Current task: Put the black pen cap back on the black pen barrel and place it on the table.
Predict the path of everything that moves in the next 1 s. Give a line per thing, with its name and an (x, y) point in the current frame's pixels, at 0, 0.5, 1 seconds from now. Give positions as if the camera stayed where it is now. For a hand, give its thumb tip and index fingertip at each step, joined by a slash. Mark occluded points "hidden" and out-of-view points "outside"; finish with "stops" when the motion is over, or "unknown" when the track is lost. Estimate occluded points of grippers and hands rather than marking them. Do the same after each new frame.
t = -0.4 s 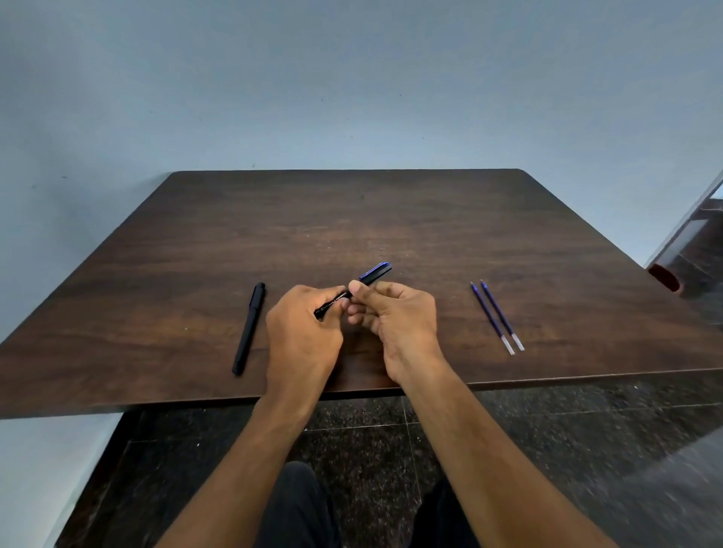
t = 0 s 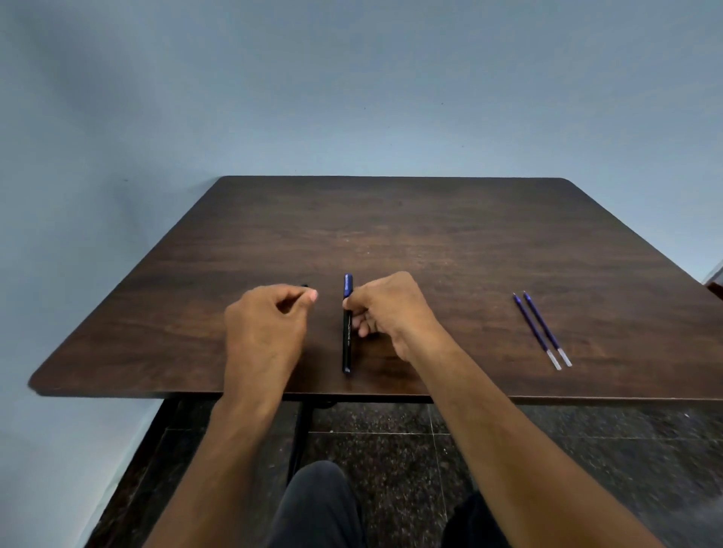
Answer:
black pen with blue-clipped cap: (347, 323) (317, 329) (312, 330)
left hand: (312, 288)/(310, 288) (303, 310)/(299, 312) (305, 307)/(301, 313)
right hand: (347, 306)/(346, 310) (318, 301)/(324, 307) (310, 305)/(324, 309)

